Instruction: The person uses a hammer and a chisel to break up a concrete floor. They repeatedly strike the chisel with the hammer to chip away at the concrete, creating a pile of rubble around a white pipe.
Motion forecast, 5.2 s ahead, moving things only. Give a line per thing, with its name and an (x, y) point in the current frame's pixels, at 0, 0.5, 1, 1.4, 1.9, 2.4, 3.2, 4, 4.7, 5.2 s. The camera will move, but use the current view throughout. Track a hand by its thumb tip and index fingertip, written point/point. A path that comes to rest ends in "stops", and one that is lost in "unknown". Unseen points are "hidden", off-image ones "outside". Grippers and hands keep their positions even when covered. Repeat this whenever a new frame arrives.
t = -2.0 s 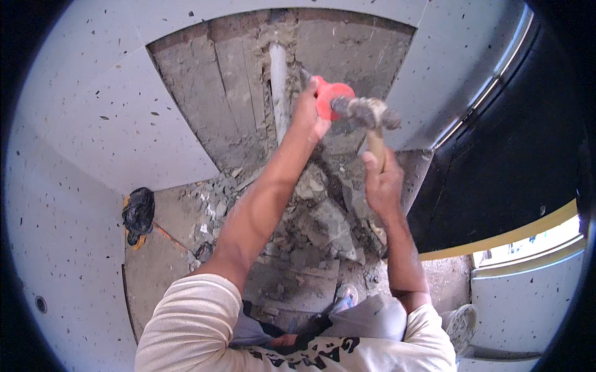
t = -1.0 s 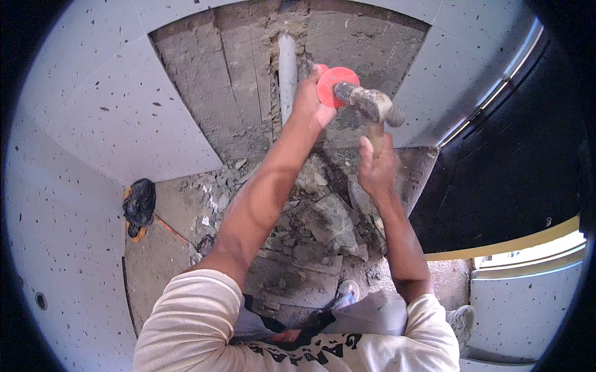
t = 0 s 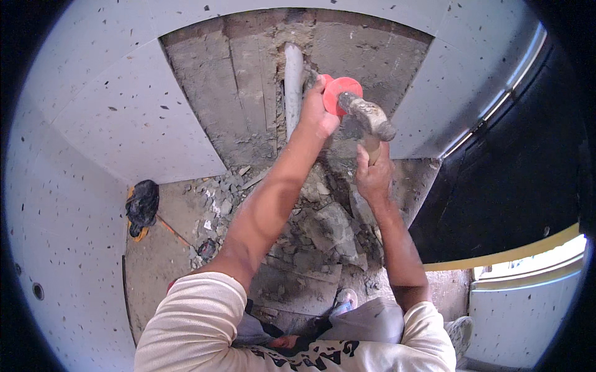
chisel with red hand guard: (331, 88) (331, 93) (331, 90) (330, 112) (323, 104) (322, 115) (291, 104) (274, 96) (271, 102) (271, 110)
wooden-handled hammer: (372, 145) (377, 146) (373, 149) (392, 161) (411, 186) (388, 166) (375, 170) (300, 169) (308, 187) (329, 188)
left hand: (320, 78)/(333, 79) (322, 80)/(335, 81) (318, 80)/(332, 81) (322, 101)/(333, 103) (314, 92)/(324, 94) (313, 102)/(322, 105) (284, 91)/(297, 97) (264, 85)/(271, 88) (269, 90)/(279, 94) (268, 97)/(278, 100)
right hand: (371, 151)/(375, 151) (377, 153)/(382, 148) (371, 160)/(378, 159) (382, 167)/(386, 164) (378, 179)/(386, 170) (377, 169)/(379, 168) (363, 177)/(366, 168) (294, 184)/(304, 163) (301, 199)/(313, 183) (318, 193)/(328, 180)

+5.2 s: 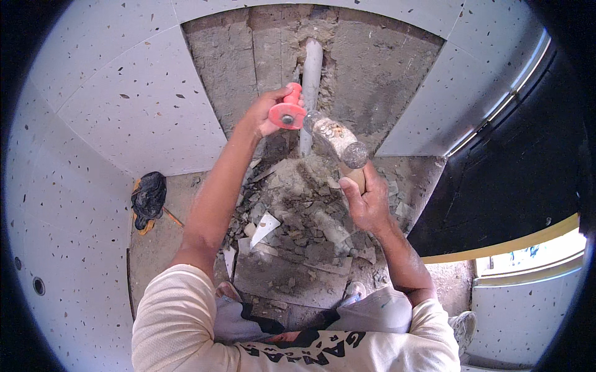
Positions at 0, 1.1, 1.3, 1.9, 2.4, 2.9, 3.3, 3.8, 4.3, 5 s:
chisel with red hand guard: (292, 100) (293, 91) (292, 92) (291, 97) (301, 167) (321, 131) (325, 163) (319, 169) (291, 178) (295, 197)
wooden-handled hammer: (352, 175) (330, 204) (317, 149) (324, 161) (365, 185) (365, 182) (375, 183) (370, 186) (357, 207) (361, 216)
left hand: (290, 87)/(299, 90) (288, 77)/(295, 82) (289, 79)/(297, 84) (289, 85)/(297, 89) (305, 163)/(299, 170) (323, 124)/(326, 130) (326, 154)/(330, 158) (322, 160)/(322, 166) (296, 179)/(291, 185) (298, 202)/(290, 200)
right hand: (342, 179)/(351, 167) (315, 199)/(326, 172) (315, 159)/(329, 146) (318, 173)/(332, 166) (360, 193)/(365, 194) (360, 191)/(365, 191) (369, 192)/(373, 192) (366, 195)/(369, 199) (360, 214)/(366, 213) (361, 224)/(369, 222)

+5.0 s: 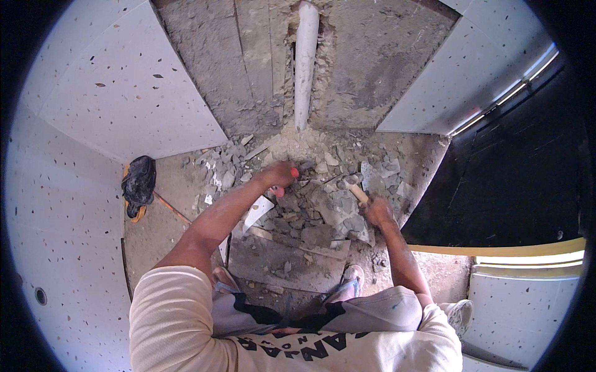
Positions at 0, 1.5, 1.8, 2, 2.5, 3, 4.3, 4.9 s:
chisel with red hand guard: (291, 175) (308, 159) (306, 140) (306, 131) (306, 119) (305, 97) (303, 42) (292, 43)
wooden-handled hammer: (360, 195) (362, 201) (360, 199) (360, 200) (360, 200) (360, 198) (387, 172) (341, 131)
left hand: (293, 181)/(285, 178) (312, 154)/(307, 161) (308, 132)/(309, 137) (305, 124)/(308, 129) (305, 111)/(310, 117) (303, 87)/(311, 93) (286, 28)/(298, 32) (286, 29)/(297, 34)
right hand: (361, 204)/(369, 202) (361, 210)/(371, 203) (359, 209)/(369, 202) (359, 210)/(369, 203) (360, 210)/(370, 202) (360, 206)/(368, 205) (347, 159)/(360, 146) (332, 142)/(349, 128)

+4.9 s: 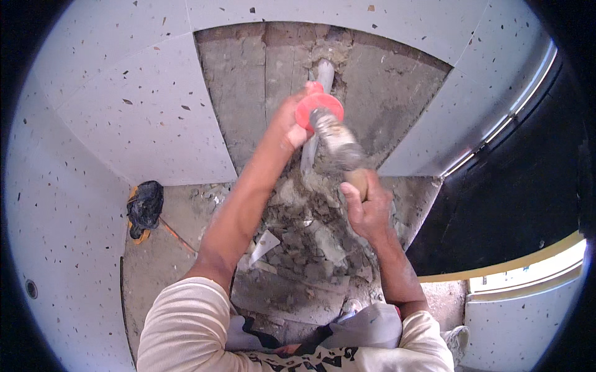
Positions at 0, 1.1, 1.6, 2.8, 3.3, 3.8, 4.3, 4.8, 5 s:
chisel with red hand guard: (316, 98) (299, 99) (335, 95) (376, 70) (367, 70) (375, 68) (331, 104) (291, 93) (262, 79)
wooden-handled hammer: (353, 177) (379, 198) (413, 201) (503, 177) (492, 167) (484, 164) (489, 148) (381, 96) (363, 80)
left hand: (312, 84)/(320, 90) (295, 87)/(304, 92) (333, 82)/(341, 88) (367, 57)/(374, 61) (362, 58)/(368, 60) (367, 55)/(370, 57) (330, 94)/(333, 98) (295, 91)/(294, 94) (271, 83)/(265, 83)
right hand: (346, 186)/(359, 174) (359, 194)/(367, 186) (384, 198)/(383, 189) (445, 147)/(431, 146) (431, 143)/(416, 145) (430, 131)/(414, 139) (434, 120)/(422, 131) (363, 86)/(360, 100) (363, 83)/(361, 96)

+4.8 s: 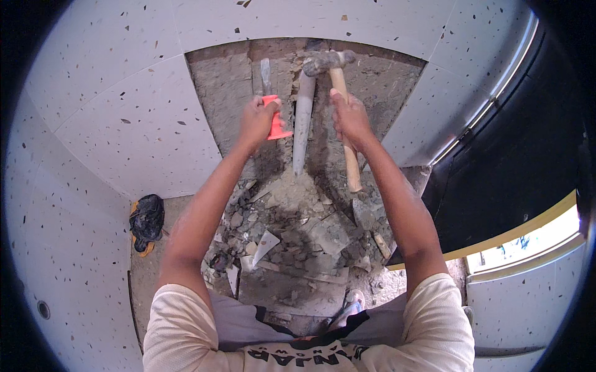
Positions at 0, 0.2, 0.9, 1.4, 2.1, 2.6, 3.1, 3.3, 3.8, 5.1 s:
chisel with red hand guard: (271, 103) (244, 92) (236, 89) (240, 91) (244, 90) (238, 91) (242, 90) (243, 90) (241, 90) (316, 113)
wooden-handled hammer: (343, 105) (338, 98) (333, 97) (342, 93) (358, 189) (352, 230) stops
left hand: (275, 101)/(274, 104) (252, 96)/(247, 96) (246, 94)/(236, 91) (248, 95)/(236, 92) (249, 94)/(237, 90) (246, 95)/(234, 92) (248, 94)/(236, 92) (248, 95)/(236, 91) (247, 96)/(236, 92) (316, 100)/(324, 105)
right hand: (335, 91)/(334, 103) (334, 88)/(334, 100) (336, 85)/(341, 101) (341, 78)/(344, 96) (351, 190)/(361, 192) (330, 112)/(336, 106) (307, 76)/(313, 72) (308, 77)/(313, 74) (313, 78)/(319, 72) (344, 150)/(346, 153)

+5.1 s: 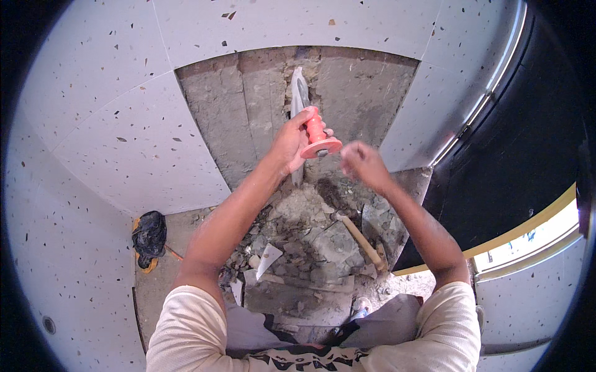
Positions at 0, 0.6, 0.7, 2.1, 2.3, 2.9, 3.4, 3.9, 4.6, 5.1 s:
chisel with red hand guard: (313, 122) (347, 101) (338, 105) (351, 94) (347, 91) (346, 91) (318, 97) (323, 83) (328, 86) (343, 95)
wooden-handled hammer: (361, 241) (359, 236) (350, 234) (402, 157) (421, 165) (396, 158) (403, 168) (381, 155) (406, 161) (422, 170)
left hand: (312, 109)/(321, 114) (333, 90)/(341, 96) (332, 91)/(339, 96) (345, 78)/(352, 87) (336, 78)/(345, 83) (336, 79)/(345, 85) (313, 81)/(319, 86) (312, 71)/(324, 76) (320, 73)/(331, 80) (336, 79)/(344, 86)
right hand: (344, 158)/(346, 161) (347, 239)/(353, 233) (345, 237)/(350, 235) (392, 163)/(394, 160) (400, 164)/(397, 161) (387, 163)/(386, 164) (390, 172)/(386, 173) (366, 163)/(373, 157) (387, 164)/(387, 161) (400, 176)/(401, 169)

